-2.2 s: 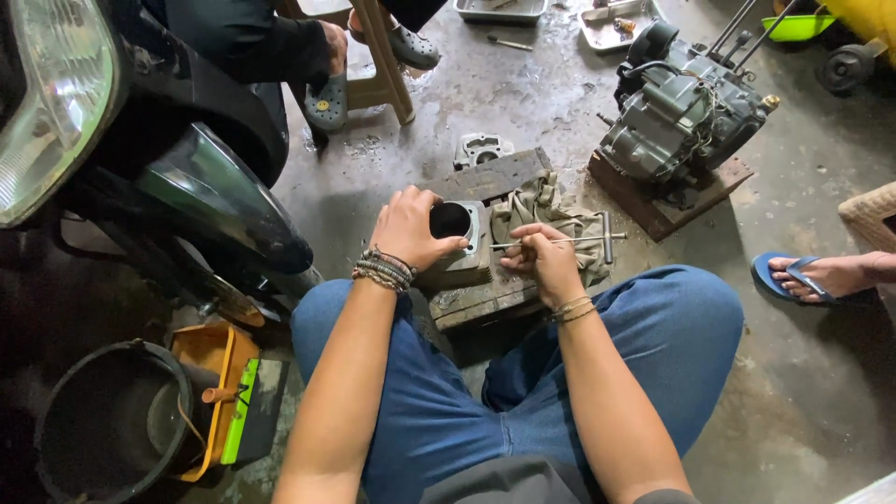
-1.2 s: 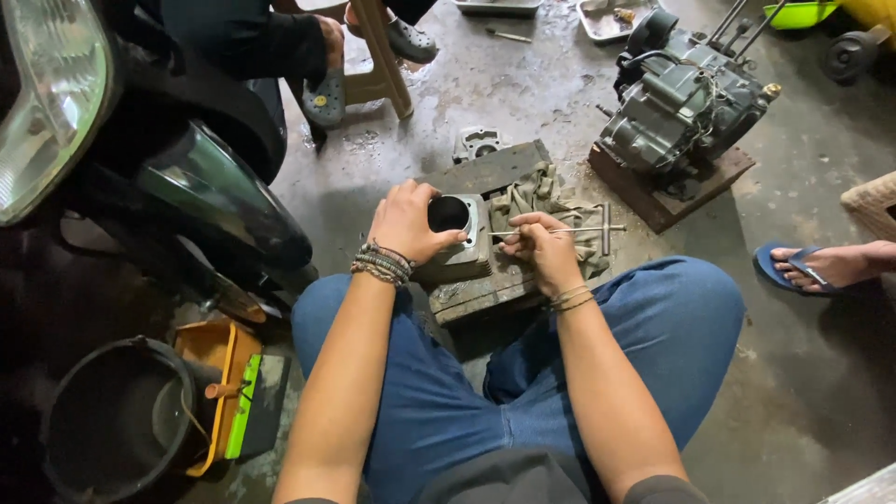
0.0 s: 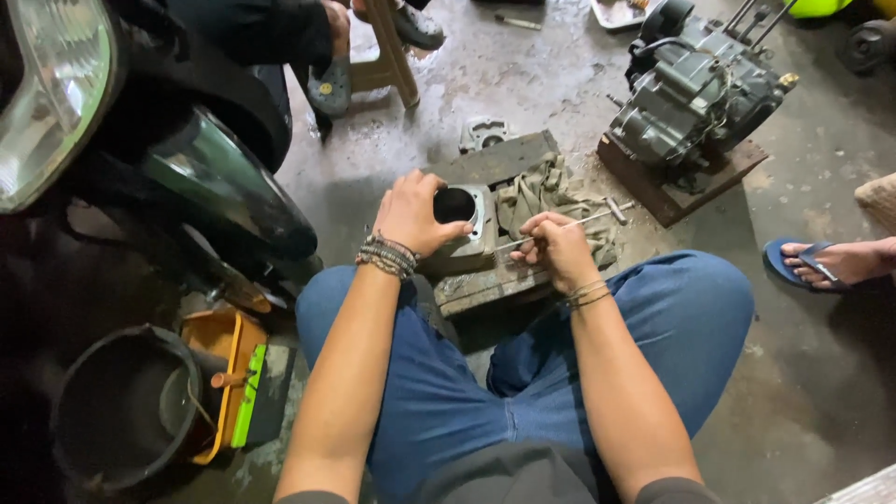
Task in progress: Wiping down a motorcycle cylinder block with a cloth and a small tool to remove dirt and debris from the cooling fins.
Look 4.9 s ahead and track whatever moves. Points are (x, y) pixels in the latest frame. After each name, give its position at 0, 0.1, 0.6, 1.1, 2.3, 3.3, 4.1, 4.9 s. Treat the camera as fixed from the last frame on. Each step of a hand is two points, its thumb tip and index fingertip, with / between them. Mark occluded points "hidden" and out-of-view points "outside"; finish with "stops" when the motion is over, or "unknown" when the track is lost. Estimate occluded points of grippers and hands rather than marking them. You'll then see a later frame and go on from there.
metal T-handle wrench: (567, 225) (569, 226) (565, 223) (565, 226) (563, 228) (566, 223) (556, 190) (560, 196)
dirty beige cloth: (556, 204) (556, 204) (556, 204) (556, 204) (556, 204) (556, 204) (550, 234) (556, 227)
right hand: (535, 230)/(525, 226) (534, 224)/(524, 216) (530, 228)/(520, 220) (527, 221)/(518, 215) (527, 223)/(518, 215) (529, 215)/(518, 208) (520, 197)/(510, 194) (524, 202)/(514, 197)

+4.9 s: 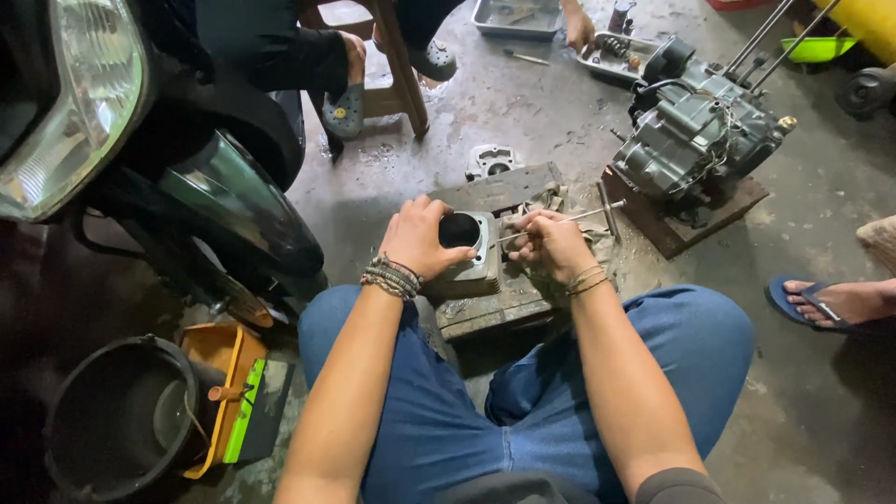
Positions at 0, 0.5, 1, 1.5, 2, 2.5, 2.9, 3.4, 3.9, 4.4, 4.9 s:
metal T-handle wrench: (564, 221) (573, 219) (570, 223) (566, 225) (570, 228) (567, 236) (564, 243) stops
dirty beige cloth: (560, 252) (563, 254) (561, 260) (569, 259) (569, 254) (566, 233) stops
right hand: (529, 226)/(519, 221) (538, 221)/(529, 215) (534, 219)/(525, 215) (528, 218)/(519, 213) (530, 226)/(521, 220) (529, 239)/(520, 235) (528, 242)/(519, 235) (525, 253)/(516, 249) (527, 253)/(518, 248) stops

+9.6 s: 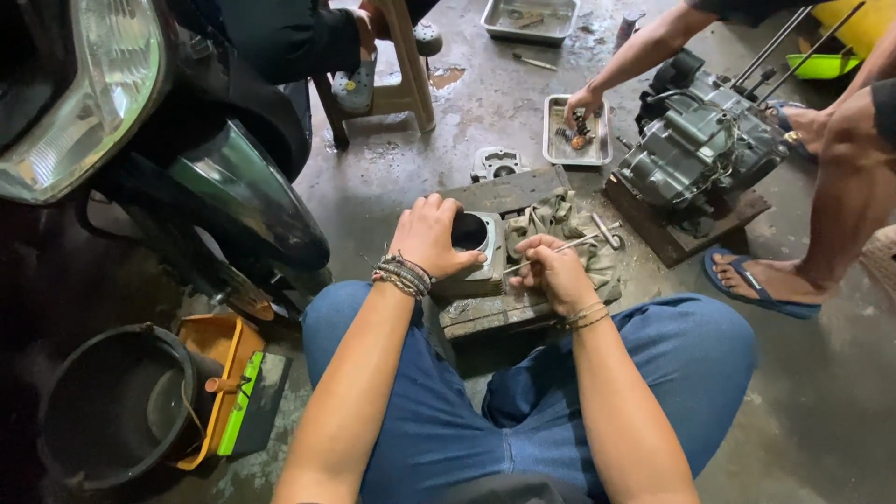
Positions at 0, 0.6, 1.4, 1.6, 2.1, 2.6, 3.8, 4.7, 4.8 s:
metal T-handle wrench: (566, 246) (571, 247) (603, 232) (599, 220) (561, 210) (525, 201) (504, 221) (514, 227) (514, 219)
dirty beige cloth: (563, 234) (563, 244) (543, 249) (544, 257) (559, 283) (551, 262) (562, 259) (568, 263) (569, 266)
finned motorcycle cylinder block: (468, 251) (467, 250) (465, 248) (464, 247) (466, 239) stops
left hand: (478, 262)/(457, 213) (479, 264)/(456, 212) (477, 254)/(450, 217) (477, 252)/(448, 215) (476, 242)/(448, 205) (472, 243)/(448, 203) (473, 235)/(451, 192) (475, 238)/(454, 196) (475, 241)/(454, 200)
right hand: (527, 251)/(519, 246) (538, 239)/(528, 231) (574, 219)/(564, 210) (582, 206)/(570, 196) (543, 236)/(552, 235) (515, 238)/(523, 238) (491, 244)/(497, 244) (498, 251)/(505, 252) (501, 245)/(510, 245)

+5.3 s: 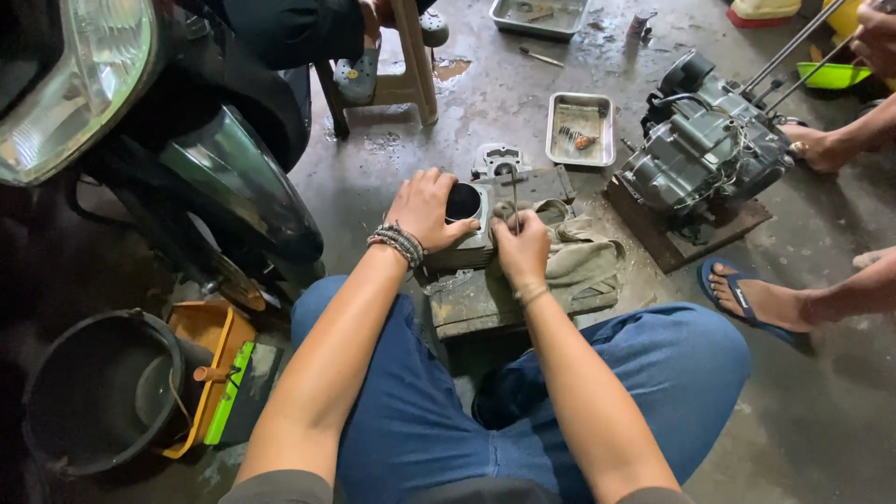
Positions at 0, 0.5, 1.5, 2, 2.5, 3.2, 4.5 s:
metal T-handle wrench: (515, 203) (511, 202) (517, 199) (516, 218) (516, 210) (516, 217) (519, 174)
right hand: (496, 224)/(508, 230) (492, 223)/(501, 224) (491, 226)/(503, 230) (488, 238)/(502, 245) (494, 226)/(504, 231) (496, 236)/(506, 242) (499, 193)/(510, 198)

